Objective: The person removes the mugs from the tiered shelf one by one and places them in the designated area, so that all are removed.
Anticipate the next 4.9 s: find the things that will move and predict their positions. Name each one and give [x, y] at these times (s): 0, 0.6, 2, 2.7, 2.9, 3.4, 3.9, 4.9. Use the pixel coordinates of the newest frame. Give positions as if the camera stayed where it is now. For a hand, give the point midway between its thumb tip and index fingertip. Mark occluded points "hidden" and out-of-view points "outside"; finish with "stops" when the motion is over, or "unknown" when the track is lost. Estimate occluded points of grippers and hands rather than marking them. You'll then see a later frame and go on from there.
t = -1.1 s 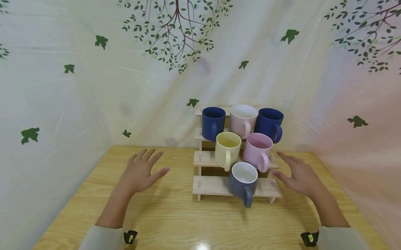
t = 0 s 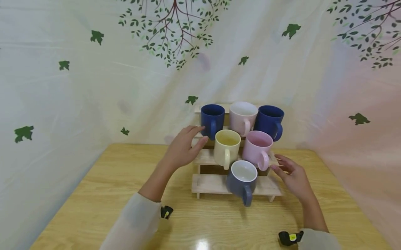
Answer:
dark blue mug: [212, 121] [212, 121] [212, 121] [207, 123] [203, 123] [181, 121] [153, 128] [130, 147]
left hand: [207, 133] [215, 130] [210, 126] [199, 127] [195, 128] [173, 127] [147, 133] [126, 148]

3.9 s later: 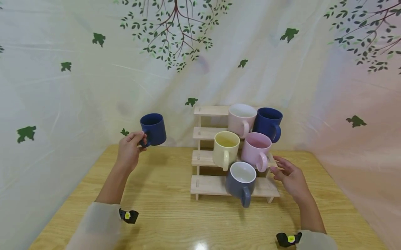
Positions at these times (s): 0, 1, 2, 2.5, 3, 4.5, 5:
dark blue mug: [154, 129] [130, 148] stops
left hand: [147, 134] [126, 149] [127, 151] [128, 150] [124, 147] [213, 122] [242, 127]

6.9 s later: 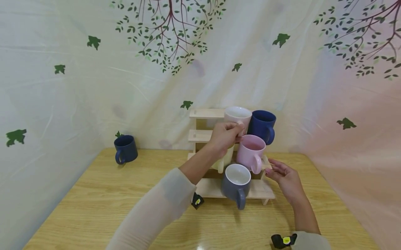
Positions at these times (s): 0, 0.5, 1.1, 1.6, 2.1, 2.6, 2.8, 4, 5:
pale pink mug with white inside: [238, 122] [239, 120] [232, 112] [210, 107] [181, 107] [163, 115] [160, 120] [150, 145] [146, 145]
left hand: [245, 127] [243, 125] [234, 117] [212, 112] [183, 113] [165, 119] [162, 123] [150, 147] [141, 152]

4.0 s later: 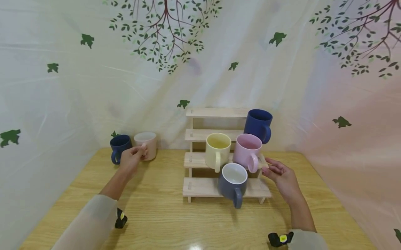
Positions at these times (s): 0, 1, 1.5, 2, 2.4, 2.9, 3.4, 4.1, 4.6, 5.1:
left hand: [146, 147] [137, 152] [138, 153] [138, 152] [133, 144] [154, 129] [184, 121] [228, 124] [252, 132] [267, 137]

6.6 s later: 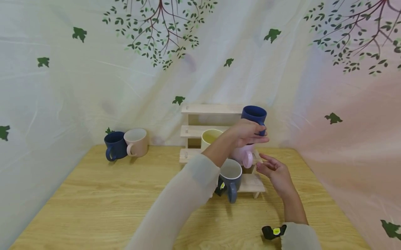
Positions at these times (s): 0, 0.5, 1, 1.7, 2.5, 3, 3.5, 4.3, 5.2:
dark blue mug: [254, 119] [254, 120] [257, 120] [267, 117] [252, 105] [221, 98] [188, 96] [161, 110] [157, 135]
left hand: [267, 130] [268, 127] [267, 129] [270, 124] [250, 113] [216, 105] [183, 104] [153, 118] [154, 141]

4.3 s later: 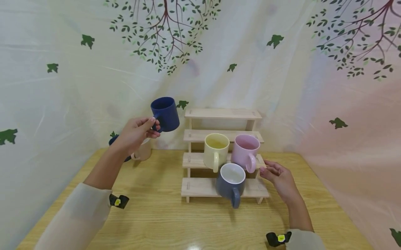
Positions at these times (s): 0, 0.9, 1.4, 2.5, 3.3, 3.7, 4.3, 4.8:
dark blue mug: [165, 115] [161, 139] [161, 148] stops
left hand: [157, 122] [157, 145] [160, 152] [159, 154] [170, 148] [194, 154] [217, 166] [223, 164]

